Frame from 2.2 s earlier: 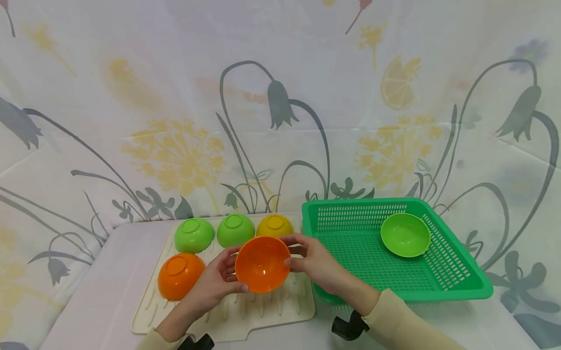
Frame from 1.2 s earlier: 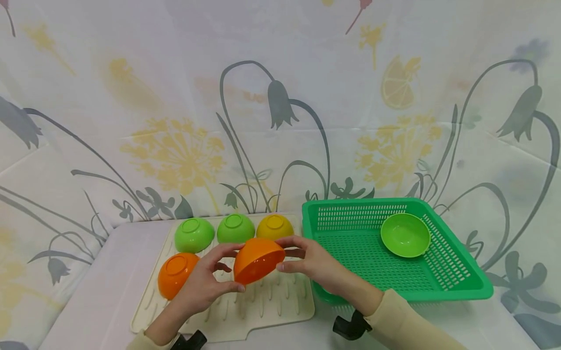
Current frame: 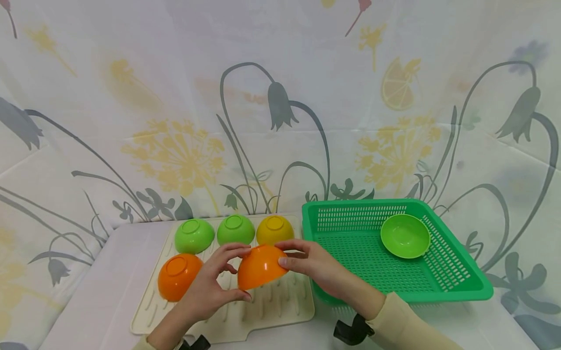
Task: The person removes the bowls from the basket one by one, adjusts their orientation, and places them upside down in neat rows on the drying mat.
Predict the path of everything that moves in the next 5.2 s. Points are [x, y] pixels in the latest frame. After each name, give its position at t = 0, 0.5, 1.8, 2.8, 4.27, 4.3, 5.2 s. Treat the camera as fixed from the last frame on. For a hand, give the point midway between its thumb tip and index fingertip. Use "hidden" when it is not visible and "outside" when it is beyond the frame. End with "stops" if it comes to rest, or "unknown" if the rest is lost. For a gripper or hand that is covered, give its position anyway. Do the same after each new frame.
orange plastic bowl: [262, 265] [263, 269] [249, 275] [236, 273] [230, 273] stops
left hand: [255, 271] [255, 268] [250, 271] [238, 269] [233, 266] stops
right hand: [278, 252] [279, 255] [265, 266] [250, 265] [246, 266] [246, 266] [255, 257]

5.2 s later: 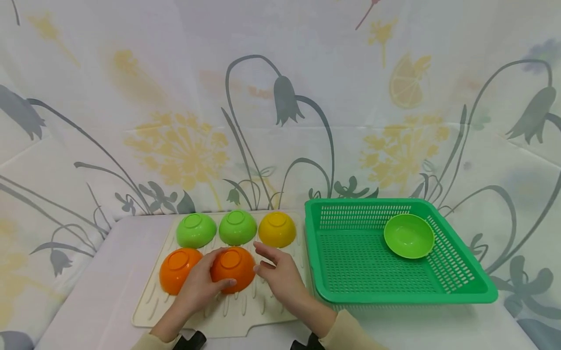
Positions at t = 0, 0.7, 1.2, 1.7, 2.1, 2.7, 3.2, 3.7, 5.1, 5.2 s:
green plastic bowl: [408, 236] [408, 236] [408, 236] [408, 236] [408, 236] [402, 234] [402, 234] [398, 232] [352, 235] [346, 236]
right hand: [257, 253] [313, 216] [365, 189] [402, 200] [409, 211] [413, 218] [415, 219] [412, 218] [368, 221] [362, 222]

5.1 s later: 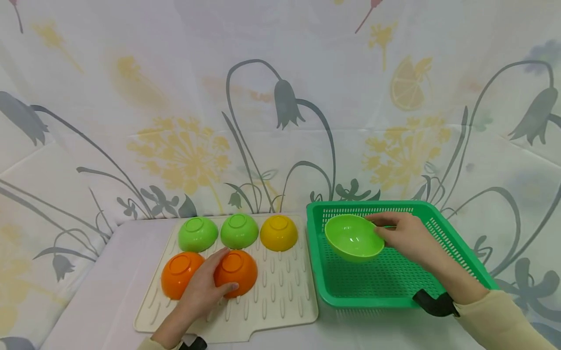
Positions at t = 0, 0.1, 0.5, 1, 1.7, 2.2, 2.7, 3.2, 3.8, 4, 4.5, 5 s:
green plastic bowl: [354, 238] [348, 239] [320, 250] [286, 267] [275, 269] [272, 267] [271, 266] [269, 262] [265, 261] [265, 261] [269, 266] [270, 264]
left hand: [237, 265] [237, 265] [238, 265] [239, 262] [256, 270] [259, 268] [258, 266] [255, 265] [251, 265] [253, 268] [261, 278] [256, 267]
right hand: [370, 223] [364, 225] [337, 233] [306, 248] [295, 251] [293, 249] [293, 250] [292, 248] [287, 248] stops

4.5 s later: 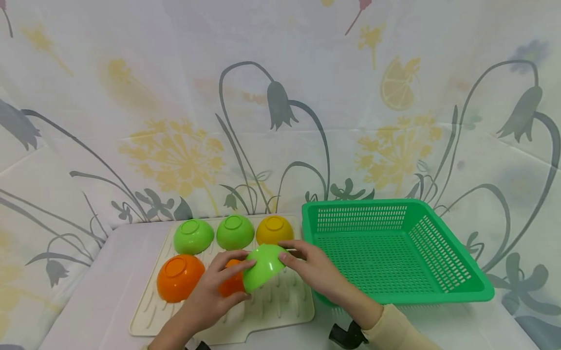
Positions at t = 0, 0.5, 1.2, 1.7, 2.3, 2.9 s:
left hand: [256, 279] [251, 268] [250, 265] [256, 269] [257, 270] [271, 269]
right hand: [281, 247] [282, 251] [283, 255] [279, 262] [275, 269] [282, 266]

